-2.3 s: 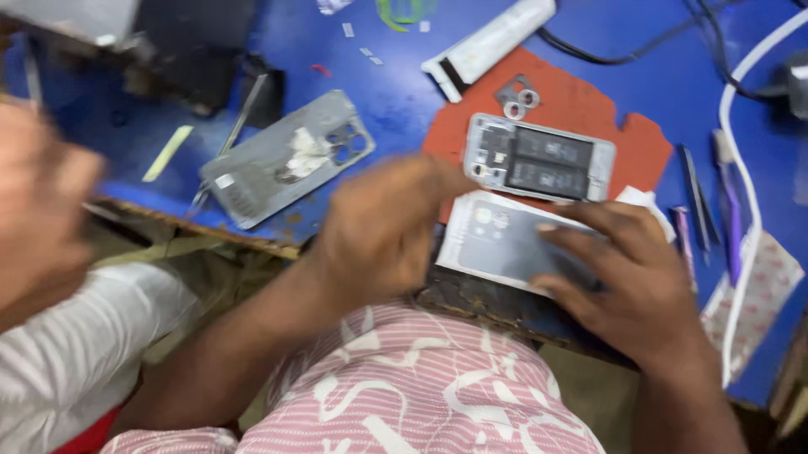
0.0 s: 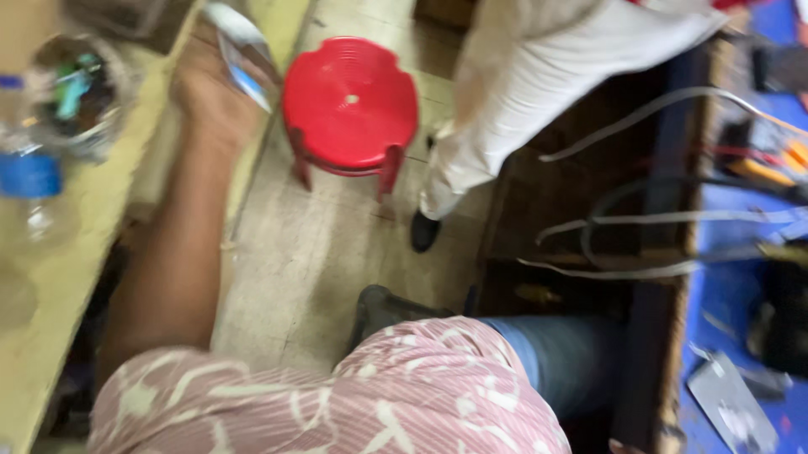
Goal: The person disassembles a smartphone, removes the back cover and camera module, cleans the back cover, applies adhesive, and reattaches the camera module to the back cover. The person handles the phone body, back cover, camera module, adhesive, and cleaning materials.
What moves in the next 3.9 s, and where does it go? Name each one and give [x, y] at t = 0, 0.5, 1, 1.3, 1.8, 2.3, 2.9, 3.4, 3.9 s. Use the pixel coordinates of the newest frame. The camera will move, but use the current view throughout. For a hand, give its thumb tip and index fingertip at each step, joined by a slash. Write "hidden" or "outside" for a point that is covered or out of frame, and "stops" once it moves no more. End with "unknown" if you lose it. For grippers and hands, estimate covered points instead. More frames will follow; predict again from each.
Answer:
blue and white glue tube: [240, 53] outside outside outside outside outside outside outside outside
left hand: [200, 20]/[236, 24] outside outside outside outside outside outside outside outside
right hand: [625, 446]/[653, 413] outside outside outside outside outside outside outside outside

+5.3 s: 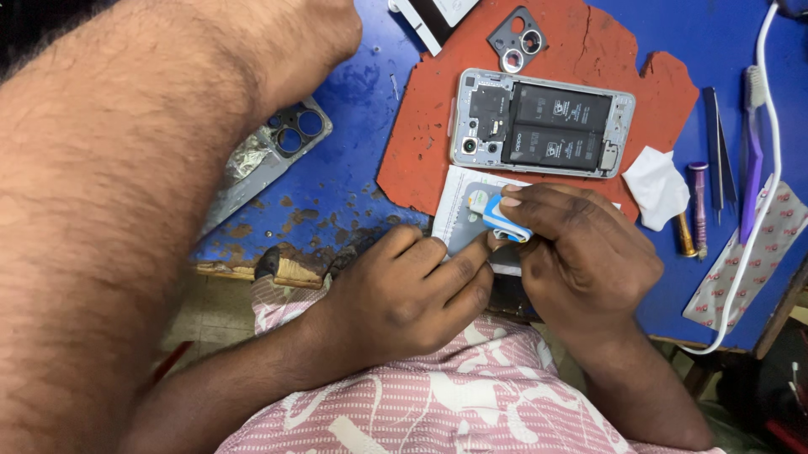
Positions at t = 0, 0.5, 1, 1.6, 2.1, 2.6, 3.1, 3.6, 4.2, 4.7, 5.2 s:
blue and white glue tube: [502, 219] [509, 204] [530, 207] [531, 226] [529, 235] [526, 232] [526, 237] [530, 224] [538, 207] [515, 214] [496, 239]
new phone back cover: [511, 227] [509, 232] [512, 228] [521, 224] [526, 220] [525, 221] [528, 219] [527, 223] [519, 228] [511, 230] [523, 220]
right hand: [533, 218]/[512, 198] [532, 201]/[524, 188] [547, 204]/[545, 189] [548, 225]/[543, 210] [564, 244]/[543, 221] [555, 241]/[540, 216] [557, 250]/[540, 222] [568, 236]/[546, 207] [569, 208]/[554, 189] [547, 218]/[529, 196] [535, 242]/[507, 219]

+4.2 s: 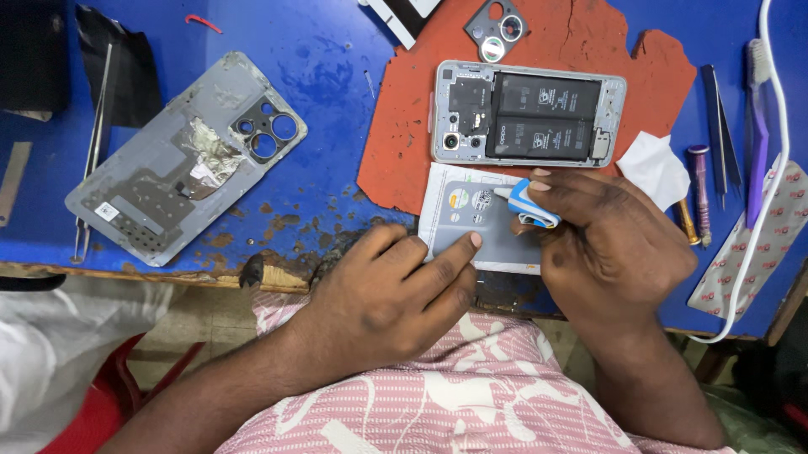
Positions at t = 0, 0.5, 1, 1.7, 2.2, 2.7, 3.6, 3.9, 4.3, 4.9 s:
blue and white glue tube: [530, 204] [507, 213] [490, 239] [509, 239] [578, 194] [565, 204] [593, 228] [665, 200] [745, 149] [728, 162]
large white tube with black band: [404, 14] [404, 14] [404, 14] [404, 14] [404, 14] [404, 14] [404, 14] [404, 14] outside outside
small white glue cap: hidden hidden hidden hidden [468, 251] [516, 260] hidden hidden hidden hidden
left hand: [450, 296]/[456, 274] [450, 296]/[453, 274] [450, 296]/[457, 270] [452, 300]/[458, 274] [455, 258]/[473, 234] [505, 267]/[528, 240] [492, 263]/[538, 234] [512, 206]/[572, 161] outside outside
right hand: [563, 205]/[544, 186] [540, 215]/[518, 194] [529, 241]/[497, 219] [547, 245]/[520, 224] [590, 232]/[587, 177] [576, 238]/[565, 178] [558, 248]/[608, 216] [641, 218]/[706, 185] [735, 153]/[807, 123] [574, 179]/[601, 62]

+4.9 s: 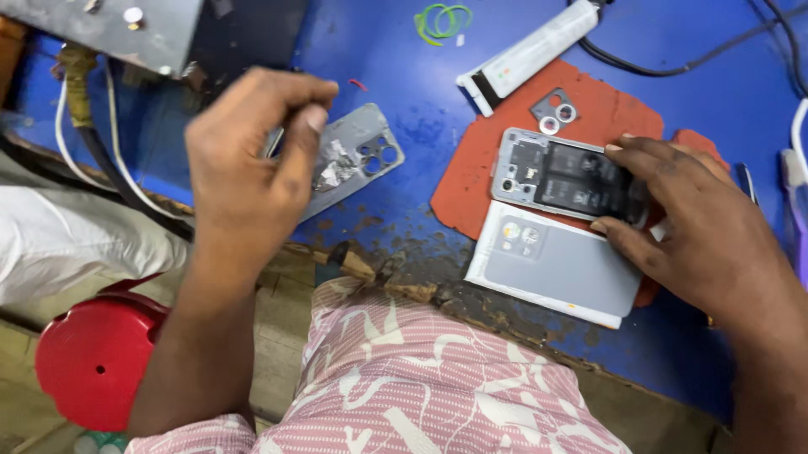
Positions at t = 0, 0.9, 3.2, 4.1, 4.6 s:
blue and white glue tube: [746, 244] [723, 253] stops
open phone body with exposed battery: [572, 179] [568, 169] [665, 128] [648, 126] [648, 126]
square camera lens module: [553, 111] [553, 111] [553, 111] [599, 132] [568, 224]
left hand: [319, 103]/[326, 87] [471, 284]/[481, 210] unknown
right hand: [602, 231]/[617, 148] [569, 271]/[589, 227] [686, 148]/[706, 101] [663, 202]/[707, 159] [555, 260]/[591, 222]

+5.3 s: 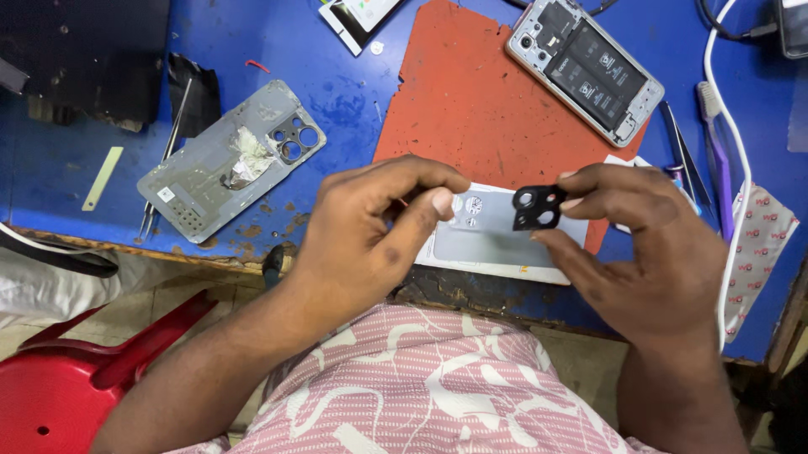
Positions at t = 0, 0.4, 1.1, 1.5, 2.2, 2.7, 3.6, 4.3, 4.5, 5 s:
square camera lens module: [538, 207] [501, 233] [481, 240] [487, 244] [474, 222] [472, 225] stops
left hand: [440, 200]/[458, 188] [465, 257]/[471, 197] [467, 270]/[477, 194] [483, 276]/[484, 208] [455, 278]/[463, 175] [453, 278]/[465, 180] [453, 287]/[467, 185] [449, 277]/[465, 173] stops
right hand: [525, 232]/[569, 206] [497, 262]/[558, 222] [498, 290]/[542, 229] [494, 270]/[530, 230] [482, 246]/[508, 203] [480, 248]/[504, 203] [481, 250]/[506, 203] [474, 251]/[474, 204] [474, 250]/[472, 206] [483, 246]/[487, 204]

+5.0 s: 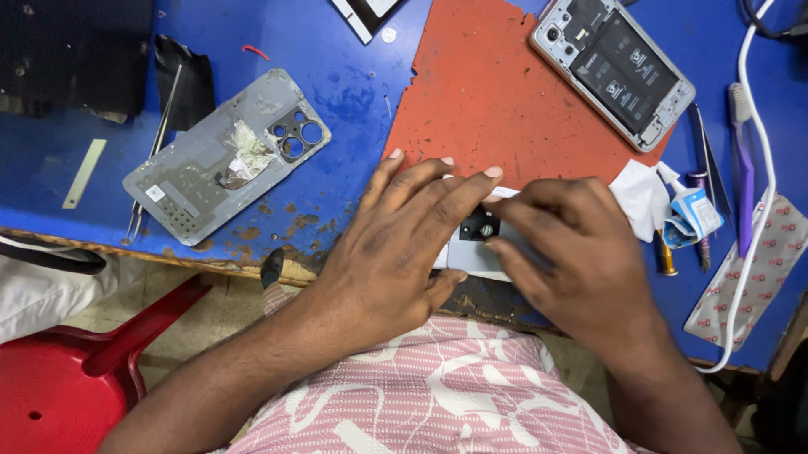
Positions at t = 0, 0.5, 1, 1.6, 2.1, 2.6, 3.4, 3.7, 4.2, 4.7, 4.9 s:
new phone back cover: [508, 242] [530, 237] [587, 249] [558, 233] [555, 234] [544, 228] [528, 236] [528, 237] [538, 226] [566, 235] [554, 243]
square camera lens module: [478, 224] [496, 223] [572, 227] [557, 188] [550, 189] [539, 176] [510, 187] [512, 194] [531, 172] [551, 190] [529, 221]
left hand: [458, 277]/[486, 172] [476, 302]/[513, 183] [546, 266]/[561, 211] [523, 201]/[530, 192] [519, 188]/[527, 190] [507, 174]/[520, 176] [534, 215]/[501, 183] [517, 232]/[512, 178] [428, 175]/[446, 140] [305, 128]/[336, 163] [276, 139]/[315, 198]
right hand: [495, 245]/[503, 202] [527, 298]/[560, 221] [691, 310]/[574, 214] [654, 244]/[527, 187] [644, 239]/[522, 193] [631, 233]/[519, 201] [604, 254]/[506, 210] [606, 250]/[505, 208] [631, 235]/[516, 205] [646, 284]/[550, 199] [551, 317]/[594, 228]

